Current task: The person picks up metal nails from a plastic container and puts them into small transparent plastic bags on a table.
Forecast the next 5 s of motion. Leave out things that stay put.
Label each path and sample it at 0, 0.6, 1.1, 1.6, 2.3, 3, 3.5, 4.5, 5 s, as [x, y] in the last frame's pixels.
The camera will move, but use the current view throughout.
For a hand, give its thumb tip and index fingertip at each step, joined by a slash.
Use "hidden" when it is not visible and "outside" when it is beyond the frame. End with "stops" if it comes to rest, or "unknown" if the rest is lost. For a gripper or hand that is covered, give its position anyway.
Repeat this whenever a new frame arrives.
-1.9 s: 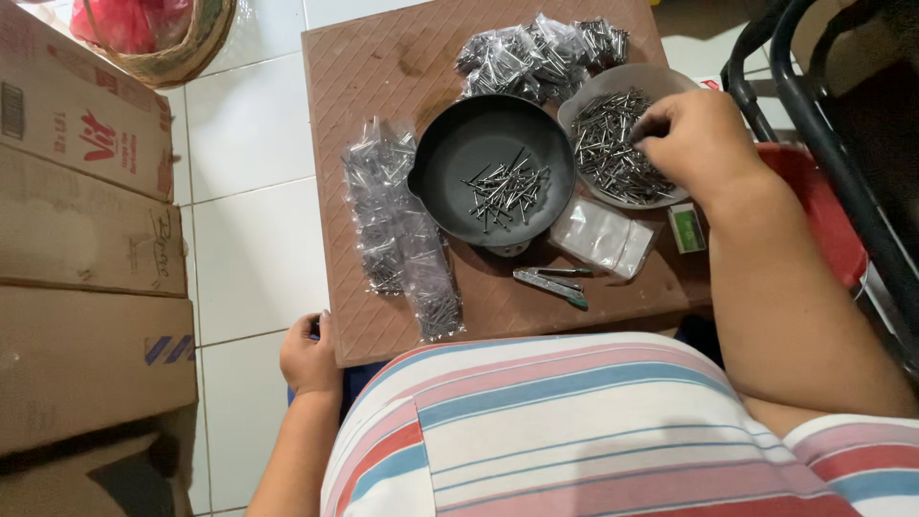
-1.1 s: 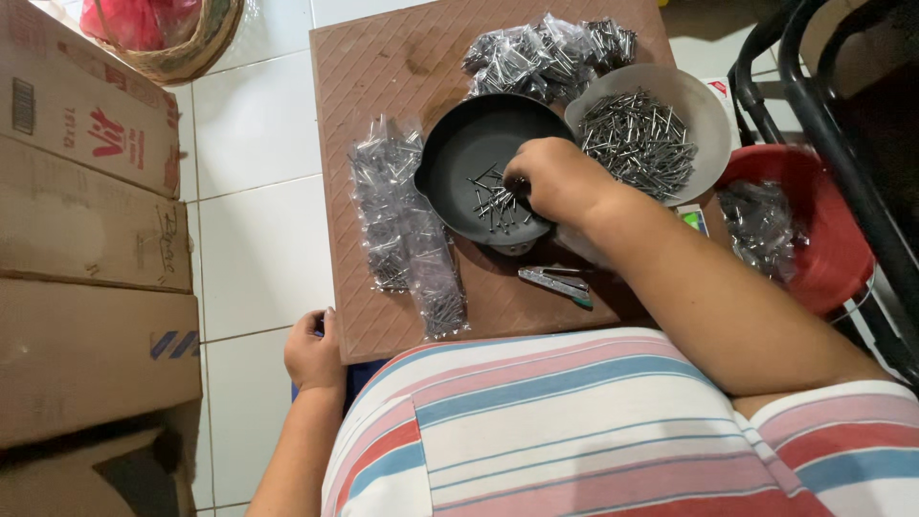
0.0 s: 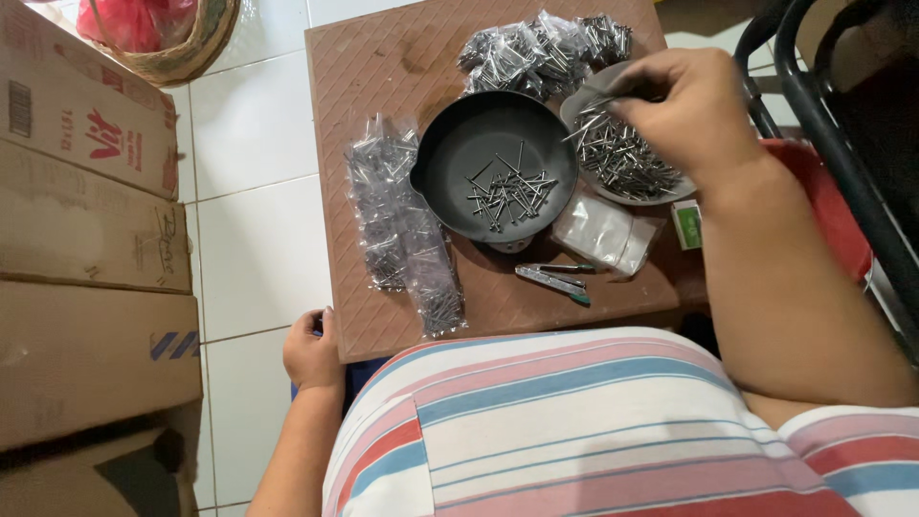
right hand: [604, 107]/[600, 88] [639, 141]/[639, 125] [646, 150]/[641, 139] [630, 136]/[630, 122] [613, 137]/[612, 125] [658, 207]/[657, 195] [621, 252]/[613, 244] [596, 243]/[618, 250] [612, 233]/[609, 228]

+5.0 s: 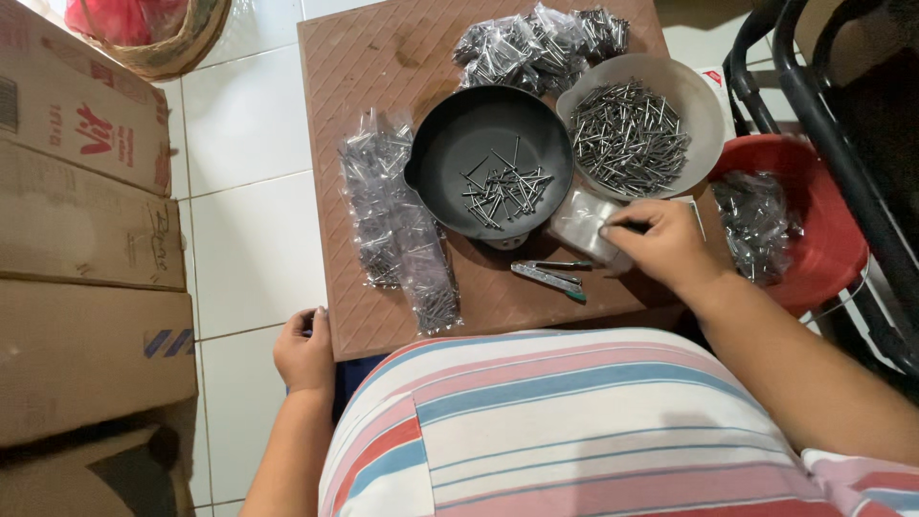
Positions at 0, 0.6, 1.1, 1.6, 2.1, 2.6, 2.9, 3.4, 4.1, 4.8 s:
small transparent plastic bag: [590, 227] [525, 285] [498, 258] [501, 288] [501, 300] [497, 297] [483, 250] [460, 174] [475, 186] [482, 185]
bunch of metal nails: [505, 190] [505, 190] [505, 190] [505, 190] [505, 190] [505, 190] [505, 190] [505, 190] [492, 204] [510, 158]
left hand: [321, 312]/[321, 313] [484, 320]/[469, 234] [462, 260]/[465, 257] [489, 290]/[489, 283] [490, 294]/[485, 288] [476, 306]/[480, 235] [491, 290]/[499, 280] [442, 169]/[446, 166] [461, 196]/[472, 175] [470, 198]/[480, 171]
right hand: [609, 229]/[606, 224] [530, 278]/[522, 277] [527, 270]/[513, 233] [514, 269]/[507, 251] [515, 293]/[499, 288] [521, 297]/[514, 290] [502, 309]/[525, 313] [467, 186]/[474, 182] [508, 199]/[500, 183] [505, 162]/[500, 139]

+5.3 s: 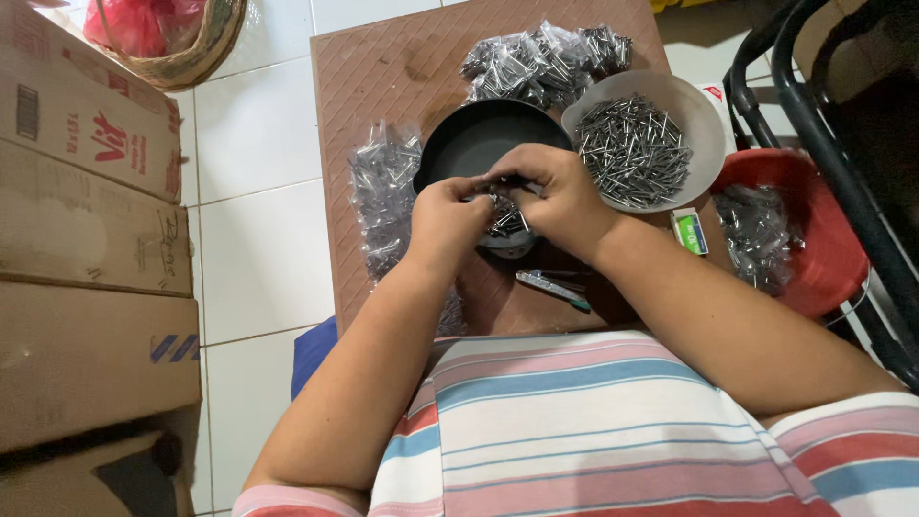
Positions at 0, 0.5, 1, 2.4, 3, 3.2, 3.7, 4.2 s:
bunch of metal nails: [501, 194] [503, 202] [505, 198] [496, 200] [498, 214] [507, 210] [507, 142] [493, 167]
left hand: [485, 201]/[489, 180] [485, 204]/[490, 177] [482, 209]/[491, 182] [478, 206]/[490, 177] [459, 210]/[469, 176] [462, 214]/[472, 181] [483, 204]/[489, 174] [481, 198]/[484, 168]
right hand: [495, 188]/[486, 178] [513, 197]/[502, 189] [510, 192]/[502, 180] [498, 187]/[489, 179] [516, 217]/[516, 208] [523, 207]/[512, 196] [500, 155]/[508, 137] [489, 173]/[492, 159]

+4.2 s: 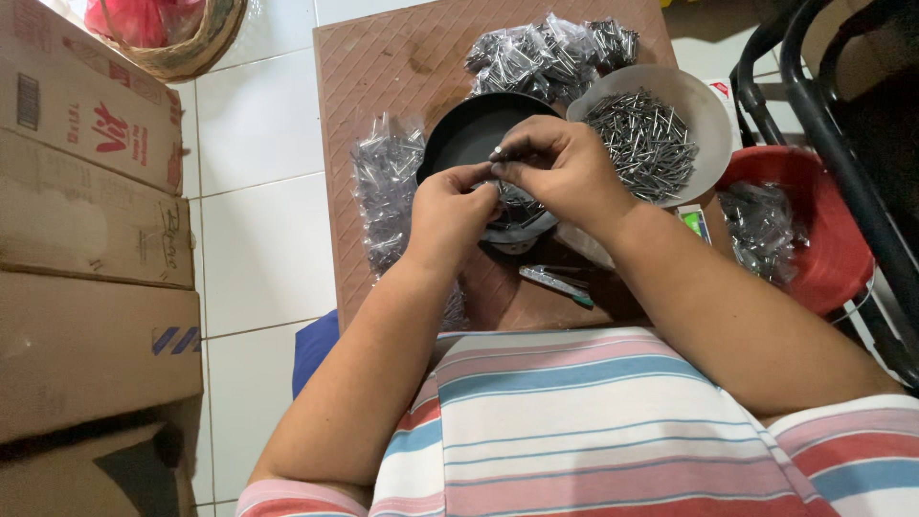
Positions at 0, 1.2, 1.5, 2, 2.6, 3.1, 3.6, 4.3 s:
small transparent plastic bag: [501, 197] [479, 191] stops
bunch of metal nails: [498, 161] [502, 207] [521, 171] [480, 173] [487, 194] stops
left hand: [486, 192]/[488, 161] [455, 199]/[464, 163] [460, 202]/[470, 165] [476, 195]/[484, 168] [463, 197]/[471, 161] [456, 199]/[463, 162] [462, 196]/[470, 162] [463, 197]/[473, 162]
right hand: [494, 167]/[497, 152] [525, 201]/[528, 197] [522, 176]/[517, 166] [481, 183]/[482, 169] [522, 207]/[513, 184] [525, 195]/[531, 199] [506, 155]/[502, 148] [540, 170]/[527, 173]

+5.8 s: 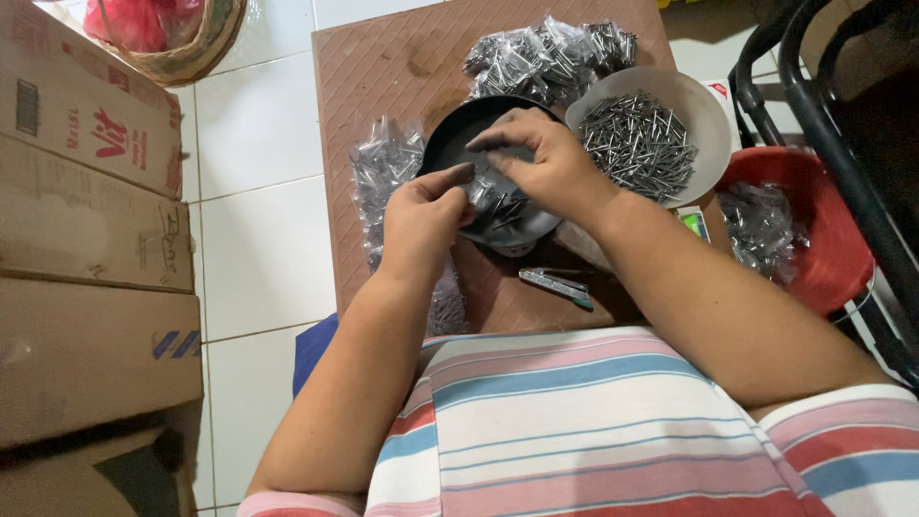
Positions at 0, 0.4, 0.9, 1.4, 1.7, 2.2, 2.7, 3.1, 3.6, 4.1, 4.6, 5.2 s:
small transparent plastic bag: [484, 195] [475, 190] [477, 190] [474, 195] [460, 181] [462, 183] [469, 185] [474, 189] [480, 196] stops
bunch of metal nails: [484, 198] [475, 193] [477, 191] [473, 195] [460, 182] [462, 184] [469, 186] [474, 190] [480, 198] stops
left hand: [462, 205]/[472, 169] [450, 201]/[458, 165] [452, 206]/[462, 169] [456, 199]/[465, 165] [439, 195]/[440, 159] [442, 198]/[445, 157] [446, 199]/[448, 162] [453, 200]/[460, 164] [469, 198]/[477, 165] [465, 202]/[474, 168] [464, 203]/[473, 166] [459, 205]/[467, 171]
right hand: [484, 155]/[470, 147] [516, 205]/[509, 206] [518, 200]/[525, 198] [463, 182]/[463, 170] [490, 175]/[489, 151] [497, 189]/[507, 190] [495, 190]/[510, 188] [497, 166]/[502, 160] [482, 192]/[479, 177] [540, 183]/[533, 180] [533, 200]/[536, 190] [515, 200]/[518, 193]

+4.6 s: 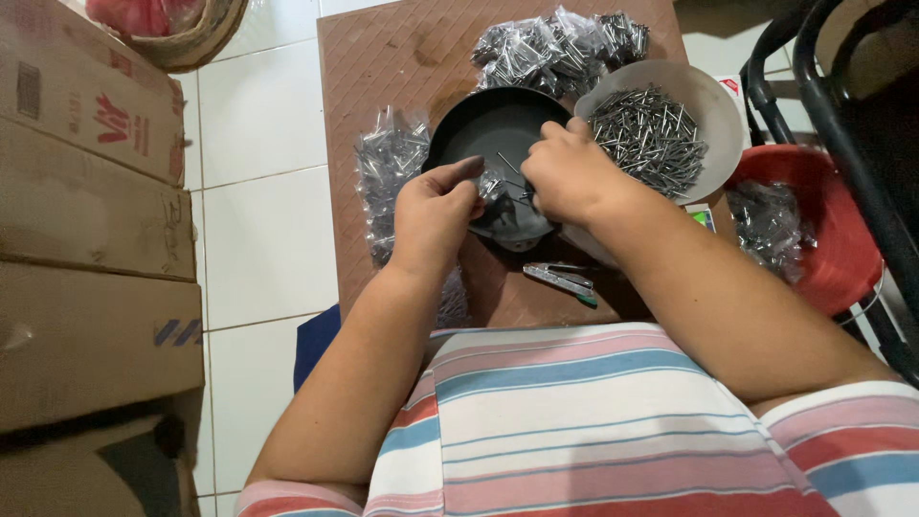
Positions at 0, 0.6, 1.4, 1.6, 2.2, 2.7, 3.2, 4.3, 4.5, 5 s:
left hand: [471, 196]/[481, 158] [466, 198]/[474, 163] [470, 193]/[477, 159] [469, 190]/[477, 157] [459, 196]/[468, 157] [459, 195]/[468, 160] [458, 196]/[467, 158] [510, 204]/[493, 159] [508, 201]/[495, 166] [508, 208]/[500, 168]
right hand: [540, 194]/[543, 184] [521, 193]/[525, 187] [485, 160]/[479, 150] [498, 163]/[486, 148] [543, 160]/[546, 168] [512, 189]/[518, 199] [522, 186]/[534, 172] [495, 165]/[501, 165] [497, 173]/[508, 169] [493, 188]/[484, 172]

